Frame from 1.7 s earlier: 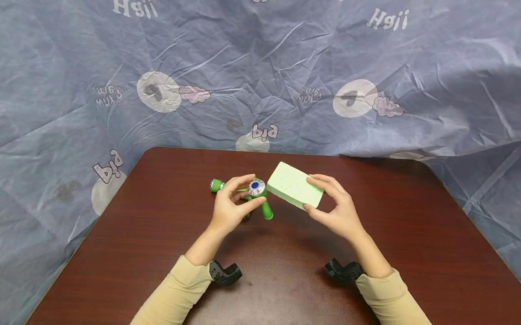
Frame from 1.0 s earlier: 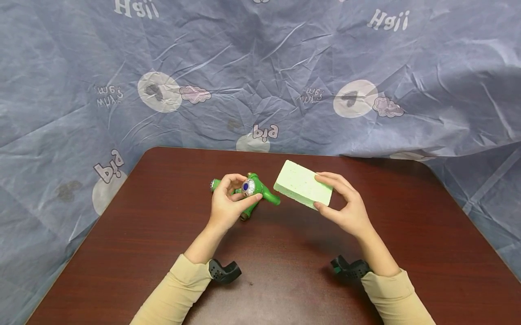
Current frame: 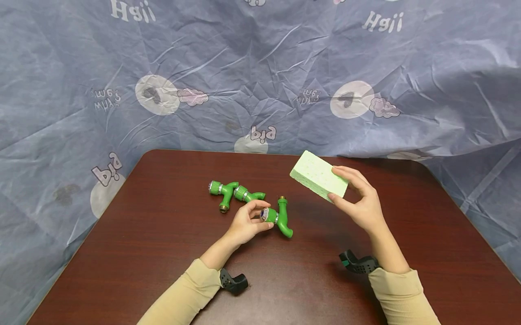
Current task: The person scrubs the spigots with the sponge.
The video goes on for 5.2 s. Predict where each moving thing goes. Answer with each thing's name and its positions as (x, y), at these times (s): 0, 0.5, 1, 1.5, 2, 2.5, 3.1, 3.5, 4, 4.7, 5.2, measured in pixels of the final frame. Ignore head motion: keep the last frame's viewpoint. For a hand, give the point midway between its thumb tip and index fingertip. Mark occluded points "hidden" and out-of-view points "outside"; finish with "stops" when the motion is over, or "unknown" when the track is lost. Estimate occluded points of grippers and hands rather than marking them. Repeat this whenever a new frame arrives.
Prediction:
light green sponge: (319, 177) (320, 177) (319, 178) (318, 178) (318, 179) (318, 179) (317, 180) (317, 180) (312, 182) (291, 194) (279, 200)
green spigot: (248, 196) (248, 196) (248, 196) (248, 196) (251, 198) (254, 201) (255, 204) (254, 203) (259, 194) (265, 195) (285, 223)
left hand: (277, 215) (277, 221) (270, 209) (248, 190) (249, 189) (249, 194) (251, 198) (249, 200) (250, 193) (258, 193) (263, 197)
right hand: (337, 183) (338, 183) (338, 184) (337, 185) (337, 185) (336, 185) (335, 186) (335, 186) (331, 188) (310, 201) (297, 209)

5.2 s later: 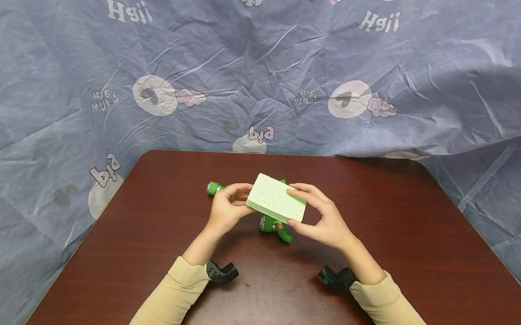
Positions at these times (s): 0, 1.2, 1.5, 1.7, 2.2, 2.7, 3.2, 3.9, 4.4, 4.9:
light green sponge: (277, 200) (295, 186) (287, 200) (288, 203) (290, 193) (292, 187) (295, 183) (290, 186) (283, 189) (289, 185)
green spigot: (279, 223) (272, 199) (258, 192) (258, 191) (259, 193) (273, 203) (270, 204) (267, 204) stops
right hand: (294, 208) (311, 194) (305, 207) (306, 207) (308, 201) (310, 196) (309, 191) (305, 193) (298, 197) (303, 194)

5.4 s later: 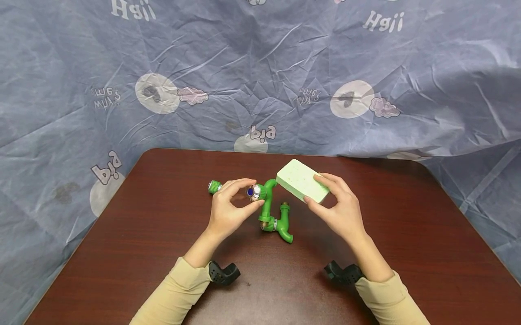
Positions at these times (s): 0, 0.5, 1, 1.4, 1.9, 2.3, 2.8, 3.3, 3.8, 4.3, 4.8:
light green sponge: (303, 182) (296, 189) (290, 198) (285, 208) (286, 215) (295, 192) (285, 195) (293, 188) (290, 196) (287, 194) (292, 190)
green spigot: (265, 194) (262, 194) (258, 204) (251, 198) (250, 196) (256, 204) (262, 217) (263, 212) (257, 207) (258, 204) (257, 199)
left hand: (264, 193) (264, 191) (263, 195) (263, 197) (263, 198) (265, 200) (274, 206) (273, 206) (266, 199) (266, 193) (260, 189)
right hand: (316, 189) (311, 195) (306, 206) (301, 213) (302, 219) (311, 200) (305, 202) (310, 197) (306, 203) (304, 201) (306, 198)

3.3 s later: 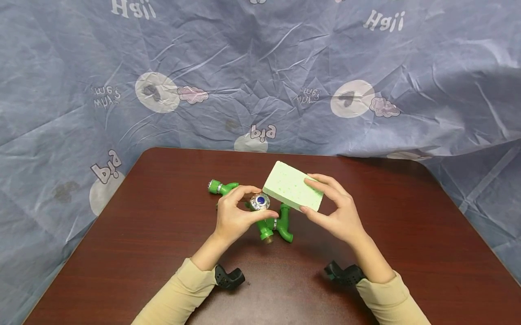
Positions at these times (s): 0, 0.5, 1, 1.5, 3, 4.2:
light green sponge: (293, 187) (291, 196) (288, 194) (293, 189) (295, 195) (293, 198)
green spigot: (263, 211) (257, 207) (258, 204) (258, 198) (260, 181) (261, 178)
left hand: (273, 205) (266, 198) (267, 192) (261, 189) stops

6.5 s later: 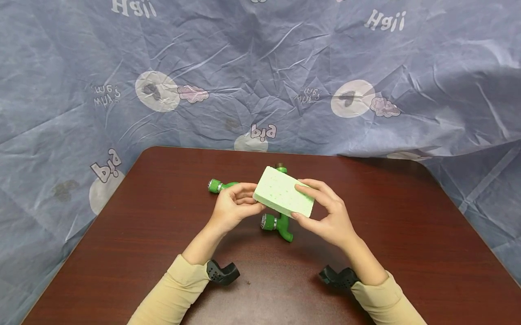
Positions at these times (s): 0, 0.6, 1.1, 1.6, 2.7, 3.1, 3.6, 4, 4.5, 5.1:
light green sponge: (284, 193) (296, 183) (292, 182) (299, 181) (305, 179) (305, 182) (302, 183) (296, 187) (298, 181) (291, 185)
green spigot: (281, 170) (271, 192) (276, 197) (269, 185) (266, 180) (267, 183) (266, 189) (266, 194) (275, 201) (275, 208)
left hand: (267, 198) (264, 192) (267, 196) (259, 188) (255, 185) (260, 192) (267, 199) (273, 201) (277, 207) (278, 210)
right hand: (304, 201) (314, 191) (308, 192) (316, 190) (320, 187) (321, 189) (319, 191) (315, 195) (316, 192) (310, 195)

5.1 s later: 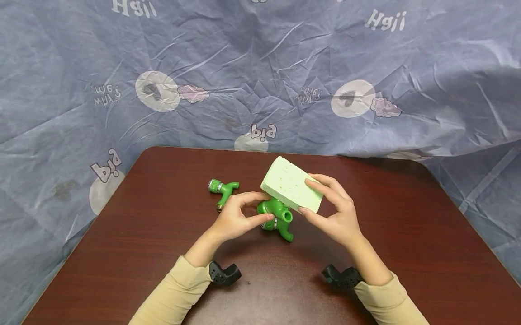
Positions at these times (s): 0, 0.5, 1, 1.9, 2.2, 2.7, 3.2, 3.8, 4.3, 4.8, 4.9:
light green sponge: (291, 185) (299, 184) (297, 179) (297, 189) (299, 187) (299, 189) (293, 193) (296, 191) (284, 194) stops
green spigot: (275, 208) (270, 199) (281, 211) (268, 199) (268, 195) (265, 191) (257, 196) (255, 195) (248, 218) stops
left hand: (279, 210) (273, 203) (283, 215) (273, 200) (267, 195) (259, 188) (261, 189) (263, 191) (269, 196) stops
right hand: (310, 195) (318, 192) (315, 190) (316, 199) (317, 197) (316, 198) (310, 201) (314, 198) (303, 202) stops

